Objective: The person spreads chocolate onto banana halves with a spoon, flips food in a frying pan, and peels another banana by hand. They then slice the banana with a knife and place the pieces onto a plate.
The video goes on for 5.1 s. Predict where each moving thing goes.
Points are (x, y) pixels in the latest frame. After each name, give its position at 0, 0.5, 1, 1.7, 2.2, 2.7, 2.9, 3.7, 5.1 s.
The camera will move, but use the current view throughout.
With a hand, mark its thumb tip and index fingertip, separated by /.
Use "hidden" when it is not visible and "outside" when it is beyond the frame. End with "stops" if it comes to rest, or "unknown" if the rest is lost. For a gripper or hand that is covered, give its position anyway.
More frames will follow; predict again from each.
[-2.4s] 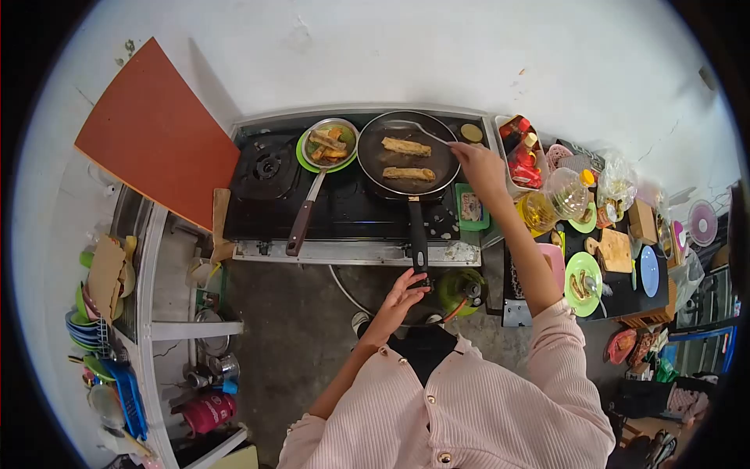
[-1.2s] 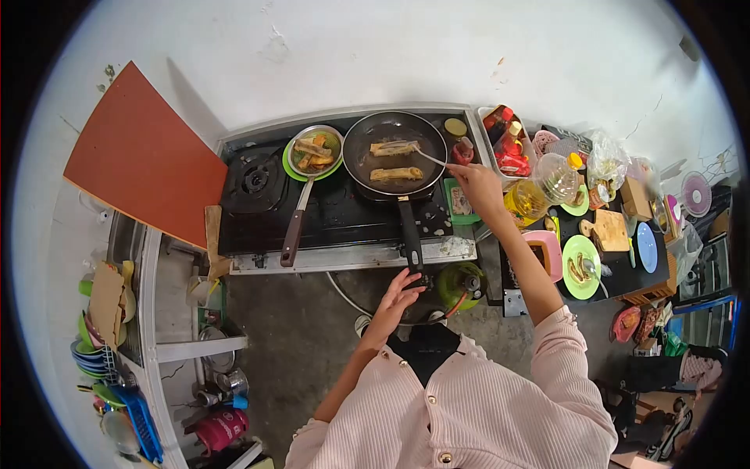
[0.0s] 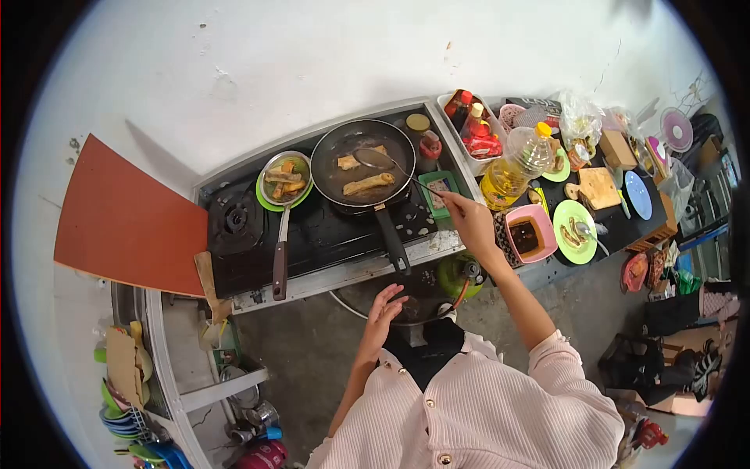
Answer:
long-handled mesh skimmer: (398, 171) (444, 198) (586, 242) (573, 224) (567, 221) stops
left hand: (397, 304)/(395, 284) (412, 322)/(416, 306) (509, 329)/(510, 316) (562, 328)/(561, 318) (588, 291)/(586, 284) (632, 281)/(631, 275) (648, 285)/(647, 279) (651, 190)/(649, 183) (631, 157)/(631, 155)
right hand: (446, 204)/(444, 197) (492, 256)/(478, 248) (591, 288)/(587, 279) (585, 274)/(592, 259) (592, 280)/(601, 267) (650, 281)/(657, 274) (658, 284)/(663, 275) (664, 206)/(663, 202) (640, 164)/(640, 168)

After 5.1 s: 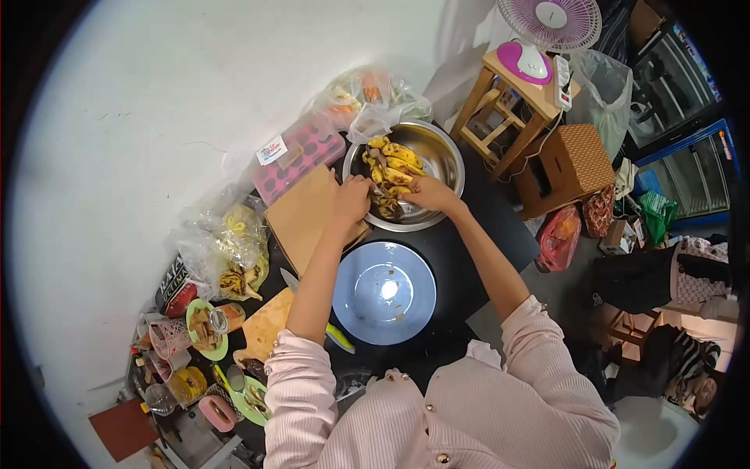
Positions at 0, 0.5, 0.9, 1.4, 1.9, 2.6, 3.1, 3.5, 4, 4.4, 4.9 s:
single banana: hidden hidden hidden (433, 177) (453, 180) (463, 220) (453, 193) (444, 204) (477, 240) (507, 228) (448, 242)
bunch of ripe bananas: (391, 170) (402, 170) (405, 172) (406, 171) (414, 175) (415, 165) (412, 169) (412, 171) (408, 168) (402, 169) (398, 184)
left hand: (365, 200)/(371, 190) (405, 182)/(393, 164) (410, 186)/(403, 164) (401, 190)/(411, 178) (412, 187)/(426, 184) (430, 187)/(446, 186) (423, 192)/(441, 186) (405, 188)/(419, 183) (387, 169)/(399, 164) (381, 197)/(394, 177) (462, 265)/(450, 223)
right hand: (400, 199)/(414, 197) (430, 173)/(432, 163) (428, 174)/(429, 164) (445, 175)/(436, 169) (460, 175)/(444, 175) (472, 211)/(465, 217) (473, 168)/(439, 179) (457, 199)/(436, 187) (495, 248)/(473, 219) (518, 259)/(509, 202) (458, 267)/(455, 236)

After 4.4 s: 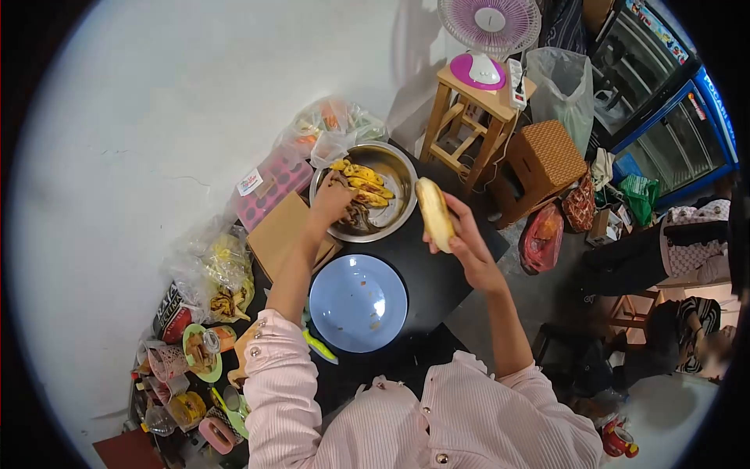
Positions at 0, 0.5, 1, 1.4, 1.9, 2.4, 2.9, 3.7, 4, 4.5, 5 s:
single banana: (435, 215) (388, 237) (376, 241) (384, 243) (396, 254) (395, 256) (394, 259) (397, 265) (386, 262) (355, 252) (285, 331)
left hand: (345, 214)/(355, 195) (403, 256)/(389, 220) (392, 261)/(379, 234) (397, 262)/(383, 233) (400, 266)/(394, 238) (401, 259)/(394, 242) (391, 263)/(394, 243) (397, 273)/(392, 247) (387, 266)/(384, 244) (359, 254)/(355, 241) (277, 326)/(276, 323)
right hand: (446, 239)/(438, 193) (400, 259)/(394, 231) (391, 249)/(387, 239) (398, 247)/(395, 238) (408, 244)/(401, 247) (405, 247)/(402, 249) (412, 245)/(399, 249) (411, 236)/(393, 243) (404, 236)/(393, 242) (398, 240)/(387, 241) (374, 181)/(381, 178)

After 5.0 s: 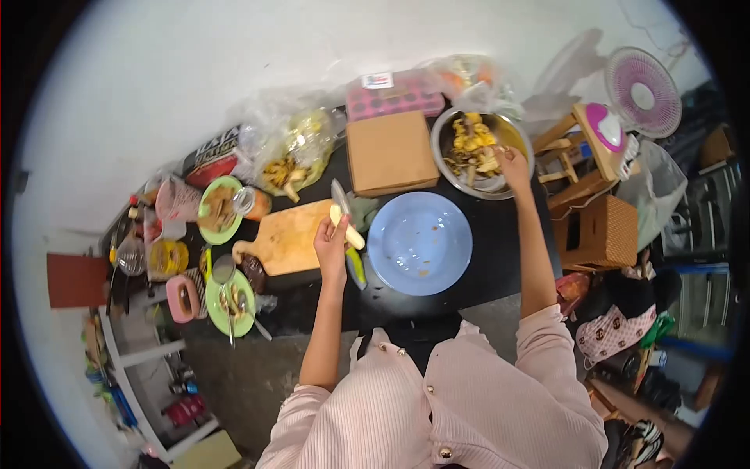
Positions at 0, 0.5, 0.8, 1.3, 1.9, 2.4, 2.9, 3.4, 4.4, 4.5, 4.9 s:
knife with green handle: (350, 246) (344, 227) (341, 230) (322, 271) (314, 274) (308, 267) (303, 263) (303, 259) (318, 265) (317, 266) (338, 257)
single banana: (347, 227) (305, 246) (306, 246) (306, 246) (308, 246) (308, 246) (309, 245) (308, 244) (313, 239) (315, 240) (320, 241)
left hand: (344, 217)/(341, 215) (312, 244)/(299, 232) (308, 254)/(298, 233) (311, 259)/(302, 235) (313, 262)/(306, 236) (313, 261)/(307, 235) (314, 260)/(307, 235) (314, 259)/(307, 236) (316, 251)/(314, 238) (315, 247)/(317, 236) (329, 252)/(314, 224)
right hand: (495, 151)/(499, 152) (350, 271)/(354, 247) (344, 265)/(356, 241) (328, 298)/(335, 282) (326, 303)/(330, 289) (317, 293)/(325, 284) (315, 285)/(323, 279) (312, 283)/(322, 277) (331, 283)/(329, 280) (330, 283)/(326, 280) (350, 278)/(345, 272)

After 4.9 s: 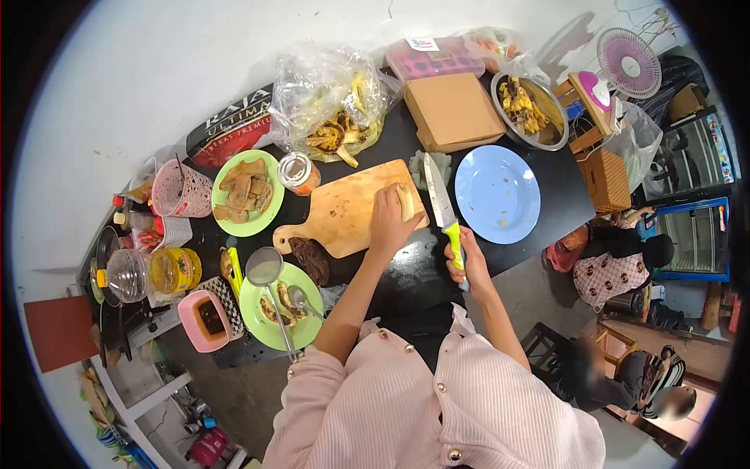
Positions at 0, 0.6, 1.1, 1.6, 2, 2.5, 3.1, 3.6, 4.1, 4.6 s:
knife with green handle: (444, 213) (427, 223) (421, 233) (431, 230) (438, 229) (431, 232) (434, 232) stops
single banana: (407, 203) (387, 210) (392, 210) (407, 206) (411, 207) (409, 207) (409, 207) (405, 206) (402, 204) (391, 203)
left hand: (419, 213)/(396, 185) (403, 224)/(374, 188) (399, 225)/(375, 193) (414, 230)/(393, 188) (419, 229)/(400, 185) (419, 229)/(397, 189) (419, 229)/(399, 189) (410, 229)/(397, 191) (404, 223)/(395, 197) (392, 216)/(387, 201)
right hand: (463, 233)/(450, 229) (445, 251)/(441, 243) (437, 259)/(439, 245) (446, 254)/(448, 243) (452, 256)/(453, 243) (446, 258)/(449, 247) (450, 258)/(452, 246) stops

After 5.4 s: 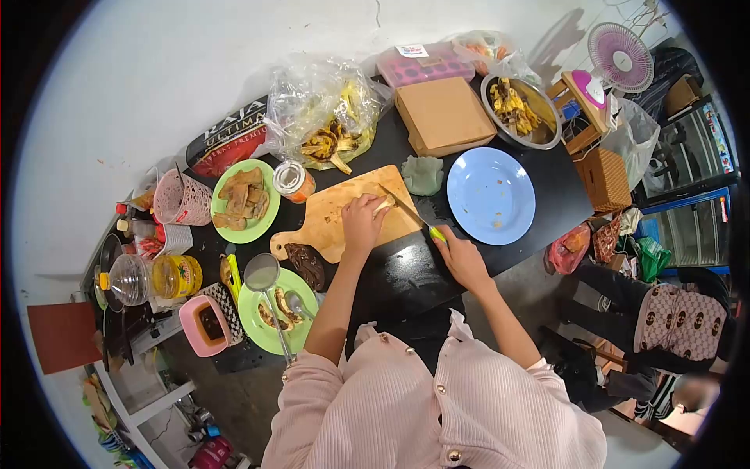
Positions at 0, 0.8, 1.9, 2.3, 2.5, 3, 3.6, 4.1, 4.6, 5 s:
knife with green handle: (420, 219) (417, 233) (410, 233) (400, 224) (392, 214) (403, 230) (389, 216) (398, 229) (388, 216) (392, 227)
single banana: (382, 205) (377, 210) (374, 213) (374, 213) (374, 213) (371, 214) stops
left hand: (388, 209)/(383, 198) (385, 216)/(377, 204) (380, 218)/(374, 210) (381, 218)/(374, 208) (379, 220)/(373, 209) (376, 221)/(370, 210) (376, 222)/(369, 209) (372, 222)/(366, 213) stops
right hand: (437, 240)/(440, 230) (435, 257)/(437, 245) (427, 257)/(430, 244) (414, 248)/(419, 236) (407, 237)/(412, 225) (421, 255)/(424, 244) (404, 239)/(408, 226) (413, 252)/(417, 241) (403, 239)/(407, 226) (410, 252)/(414, 237)

